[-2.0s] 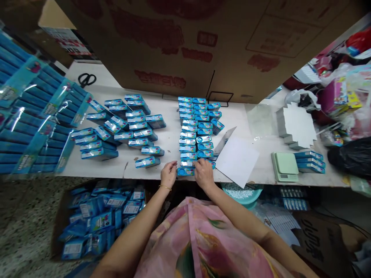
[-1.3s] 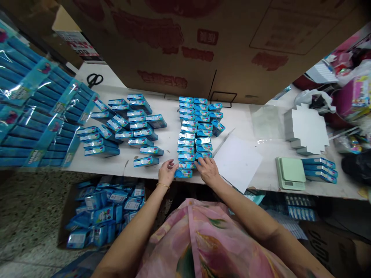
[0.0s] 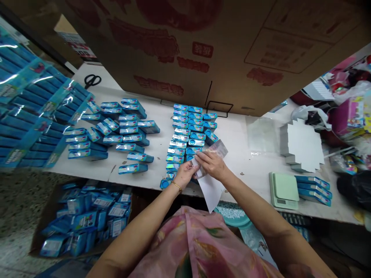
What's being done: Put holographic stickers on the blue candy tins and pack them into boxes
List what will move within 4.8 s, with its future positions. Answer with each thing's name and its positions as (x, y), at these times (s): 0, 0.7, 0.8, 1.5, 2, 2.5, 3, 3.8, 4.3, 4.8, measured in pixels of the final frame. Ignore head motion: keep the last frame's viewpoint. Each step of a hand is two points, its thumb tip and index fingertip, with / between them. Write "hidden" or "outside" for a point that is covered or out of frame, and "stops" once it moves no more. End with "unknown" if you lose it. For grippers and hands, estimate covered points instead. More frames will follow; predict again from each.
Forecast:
holographic sticker sheet: (209, 158) (216, 151) stops
row of blue candy tins: (176, 156) (176, 156) (176, 156) (176, 156) (176, 156) (175, 153) (148, 151) (147, 151) (147, 151) (145, 154)
short row of blue candy tins: (180, 118) (180, 118) (180, 118) (180, 118) (180, 118) (180, 118) (180, 118) (180, 118) (179, 116) (158, 114)
holographic sticker strip: hidden (183, 184) (179, 188) (162, 187) (166, 185) hidden hidden hidden hidden hidden
left hand: (201, 166)/(199, 165) (171, 179)/(176, 172) (170, 187)/(172, 177) (156, 185)/(154, 178) (156, 189)/(161, 182) (181, 172)/(181, 161) (158, 166)/(155, 156) (156, 120)/(157, 115) (164, 112)/(170, 117) (162, 155)/(158, 144)
right hand: (200, 162)/(194, 156) (189, 184)/(189, 187) (185, 187)/(184, 190) (171, 186)/(171, 188) (174, 195)/(169, 187) (166, 154)/(174, 142) (140, 145)/(149, 132) (167, 119)/(175, 110) (168, 121)/(176, 109) (147, 114)/(154, 104)

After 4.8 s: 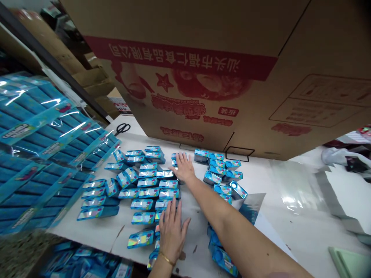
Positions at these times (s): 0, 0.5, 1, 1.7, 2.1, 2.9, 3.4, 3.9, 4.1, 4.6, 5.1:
holographic sticker sheet: (253, 208) (253, 208) (244, 211) (244, 222) (259, 232) (274, 240) (280, 238) (260, 220) stops
row of blue candy tins: (164, 210) (168, 218) stops
holographic sticker strip: hidden hidden hidden hidden hidden hidden (279, 274) (232, 274) (223, 261) (223, 250) (232, 252)
left hand: (187, 218)/(182, 201) (187, 219)/(181, 202) (240, 224)/(234, 218) (243, 233)/(240, 216) (234, 266)/(233, 250) (275, 254)/(265, 243) (243, 235)/(243, 226) (227, 276)/(219, 256) (220, 266)/(211, 247) (218, 251)/(211, 237) (214, 247)/(218, 245)
right hand: (172, 165)/(179, 153) (181, 159)/(187, 149) (263, 219)/(254, 210) (252, 238)/(238, 218) (254, 238)/(250, 235) (281, 259)/(267, 246) outside (245, 275)/(242, 272) (236, 265)/(233, 264) (234, 253)/(230, 252) (248, 253)/(237, 236)

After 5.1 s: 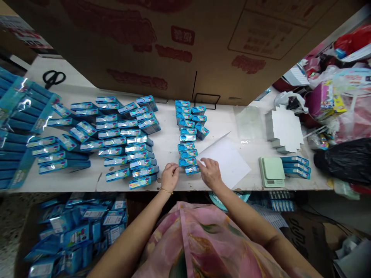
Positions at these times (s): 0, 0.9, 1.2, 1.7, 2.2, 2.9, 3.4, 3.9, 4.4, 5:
holographic sticker sheet: (213, 144) (218, 150) (215, 150) (213, 138) (213, 138) (213, 138) (214, 141) (220, 143) (225, 153) (224, 153)
holographic sticker strip: hidden hidden hidden (195, 157) (184, 161) (190, 162) stops
left hand: (178, 168)/(182, 167) (208, 155)/(205, 151) (206, 154)/(203, 151) (186, 153)/(190, 152) (177, 161)/(173, 156) (176, 164)/(179, 158) (203, 146)/(205, 145) (212, 143)/(210, 139) (224, 154)/(219, 150) (226, 153)/(223, 150)
right hand: (201, 166)/(195, 158) (216, 150)/(211, 143) (216, 153)/(212, 151) (206, 154)/(205, 157) (190, 160)/(189, 162) (201, 157)/(195, 152) (219, 145)/(214, 143) (227, 145)/(221, 143) (244, 155)/(237, 153) (233, 155)/(228, 153)

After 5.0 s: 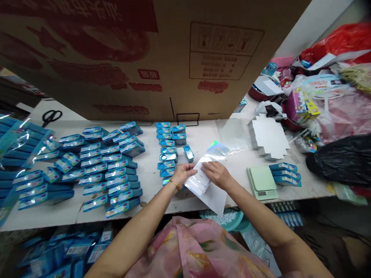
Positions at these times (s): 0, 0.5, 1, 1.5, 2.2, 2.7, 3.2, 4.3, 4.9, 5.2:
holographic sticker sheet: (206, 168) (197, 159) (197, 159) (197, 159) (197, 158) (201, 164) (190, 172) (185, 176) stops
holographic sticker strip: hidden (182, 175) (155, 179) (163, 174) (169, 173) stops
holographic sticker strip: hidden hidden hidden hidden hidden hidden hidden (157, 167) (161, 166) (165, 164)
left hand: (199, 171)/(198, 167) (171, 173)/(176, 171) (150, 180)/(150, 172) (157, 174)/(156, 169) (163, 172)/(164, 170) (192, 169)/(193, 170) (187, 172)/(191, 169) (153, 167)/(150, 161) (152, 169)/(153, 165) (159, 166)/(161, 163)
right hand: (206, 172)/(202, 170) (189, 172)/(188, 175) (163, 175)/(163, 177) (170, 171)/(170, 173) (199, 152)/(199, 155) (213, 169)/(212, 163) (194, 174)/(189, 171) (166, 164)/(167, 166) (171, 171)/(166, 165) (199, 161)/(205, 157)

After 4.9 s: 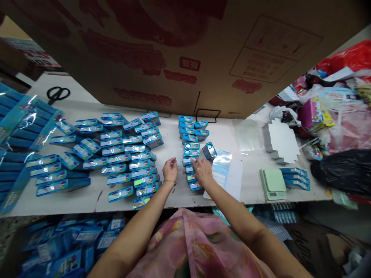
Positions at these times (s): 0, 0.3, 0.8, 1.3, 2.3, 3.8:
holographic sticker sheet: (219, 171) (219, 171) (228, 172) (225, 174) (223, 174) (218, 173)
left hand: (177, 163)/(176, 159) (188, 161)/(188, 158) (222, 168)/(222, 168) (223, 167)/(221, 165) (206, 158)/(205, 156) (197, 157)/(198, 154)
right hand: (196, 166)/(191, 160) (225, 160)/(229, 156) (239, 164)/(240, 158) (227, 169)/(222, 166) (220, 156)/(219, 158) (228, 156)/(233, 153)

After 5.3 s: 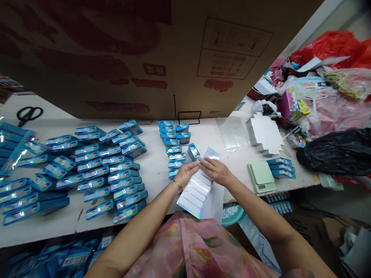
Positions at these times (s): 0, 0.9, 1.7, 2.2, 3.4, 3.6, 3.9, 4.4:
holographic sticker sheet: (198, 184) (197, 183) (197, 183) hidden (205, 177) (200, 175) (195, 183) (184, 182)
holographic sticker strip: hidden (188, 163) (169, 156) (168, 150) (177, 157) stops
left hand: (201, 167)/(203, 167) (188, 169)/(191, 164) (164, 156)/(164, 157) (163, 149)/(165, 150) (205, 171)/(204, 170) (203, 169)/(203, 167) (198, 171)/(201, 165) (190, 169)/(194, 163)
right hand: (206, 170)/(197, 166) (197, 157)/(195, 159) (176, 153)/(177, 153) (176, 148)/(175, 150) (221, 162)/(222, 155) (214, 162)/(210, 153) (202, 167)/(194, 163) (194, 163)/(186, 159)

